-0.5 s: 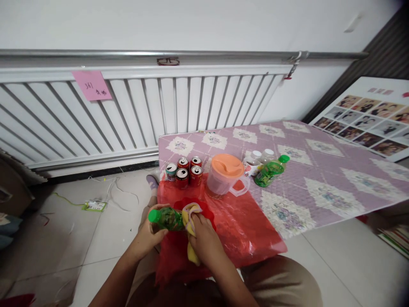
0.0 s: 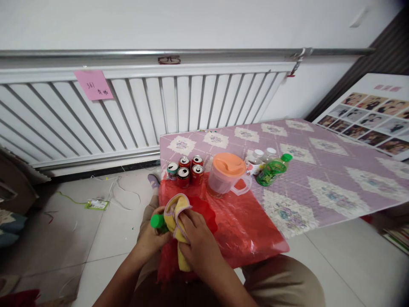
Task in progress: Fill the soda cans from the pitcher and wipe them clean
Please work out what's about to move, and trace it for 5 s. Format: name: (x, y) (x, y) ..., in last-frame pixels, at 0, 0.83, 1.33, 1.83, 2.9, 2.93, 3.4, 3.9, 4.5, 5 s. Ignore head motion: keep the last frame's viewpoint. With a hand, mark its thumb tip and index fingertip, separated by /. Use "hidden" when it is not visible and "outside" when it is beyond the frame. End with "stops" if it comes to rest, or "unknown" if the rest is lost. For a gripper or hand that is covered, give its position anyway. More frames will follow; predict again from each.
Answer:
green plastic bottle with green cap: (163, 223) (168, 224) (169, 223) (170, 218) (170, 221) (170, 221) (169, 224) (172, 223) (171, 227) (176, 227)
yellow cloth: (179, 225) (184, 226) (191, 227) (184, 222) (186, 222) (186, 222) (189, 222) (187, 221) (188, 222) (193, 222)
right hand: (187, 240)/(175, 212) (191, 239)/(180, 209) (196, 236)/(189, 216) (191, 236)/(181, 207) (192, 232)/(183, 207) (193, 232)/(184, 208) (197, 235)/(188, 213) (194, 233)/(185, 208) (195, 236)/(184, 209) (203, 236)/(191, 214)

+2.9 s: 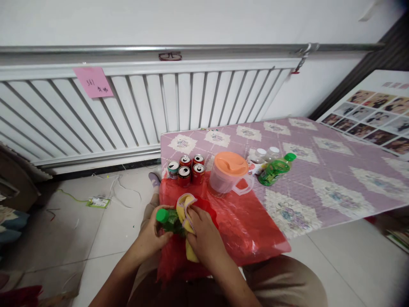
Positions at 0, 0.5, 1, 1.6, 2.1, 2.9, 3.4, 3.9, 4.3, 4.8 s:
green plastic bottle with green cap: (170, 221) (169, 224) (172, 223) (172, 227) (176, 227) (179, 226) (176, 229) (172, 225) (170, 218) (166, 209)
yellow cloth: (187, 222) (189, 222) (188, 222) (188, 223) (193, 222) (194, 221) (188, 217) (202, 231) (206, 244) (212, 247)
left hand: (175, 230)/(170, 208) (174, 229)/(167, 207) (176, 234)/(173, 209) (177, 234)/(170, 208) (173, 237)/(172, 210) (179, 235)/(175, 210) (181, 238)/(178, 215) (172, 232)/(167, 207) (162, 219)/(153, 199) (164, 211)/(153, 195)
right hand: (193, 232)/(184, 207) (198, 235)/(188, 213) (194, 234)/(185, 207) (195, 237)/(185, 209) (203, 236)/(192, 213) (205, 235)/(193, 213) (200, 238)/(186, 209) (208, 233)/(194, 211) (203, 227)/(196, 210) (209, 228)/(204, 215)

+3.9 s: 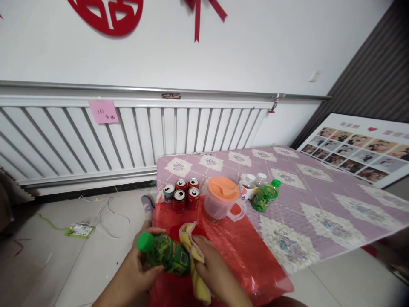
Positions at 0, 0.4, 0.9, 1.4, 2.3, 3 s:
green plastic bottle with green cap: (165, 253) (163, 245) (160, 235) (167, 236) (183, 240) (211, 255)
yellow cloth: (195, 260) (199, 275) (204, 278) (203, 284) (233, 253) (240, 268)
left hand: (165, 261)/(161, 233) (155, 246)/(146, 224) (157, 237)/(147, 219) (157, 236)/(147, 216) (187, 242)/(179, 221) (217, 265)/(211, 236)
right hand: (202, 265)/(187, 238) (196, 257)/(189, 237) (202, 258)/(198, 242) (199, 261)/(193, 246) (236, 270)/(230, 245) (204, 272)/(208, 239)

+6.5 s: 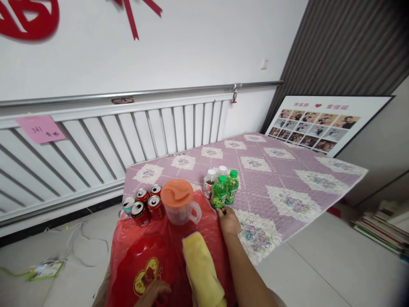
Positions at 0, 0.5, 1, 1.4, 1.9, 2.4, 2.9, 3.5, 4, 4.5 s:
red and black soda can: (141, 214) (141, 214) (141, 214) (141, 214) (141, 214) (141, 214) (141, 214) (140, 209) (137, 210) (132, 248)
right hand: (219, 209)/(220, 212) (220, 208)/(220, 213) (233, 220)/(233, 221) (233, 242)/(233, 241) (231, 244)/(229, 244) (225, 228)/(226, 231) stops

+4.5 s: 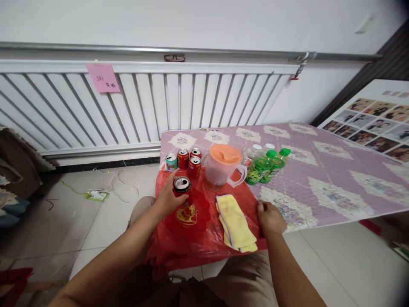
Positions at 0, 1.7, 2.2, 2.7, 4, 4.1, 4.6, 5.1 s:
red and black soda can: (182, 190) (189, 203) stops
clear pitcher with orange lid: (223, 165) (222, 164) (229, 155) (230, 180) (223, 192) (223, 193) (222, 191) (219, 191)
left hand: (185, 194)/(177, 169) (188, 210)/(185, 190) stops
right hand: (259, 201)/(259, 204) (237, 158)/(238, 166) (248, 146)/(254, 158) (250, 161)/(259, 177) unknown

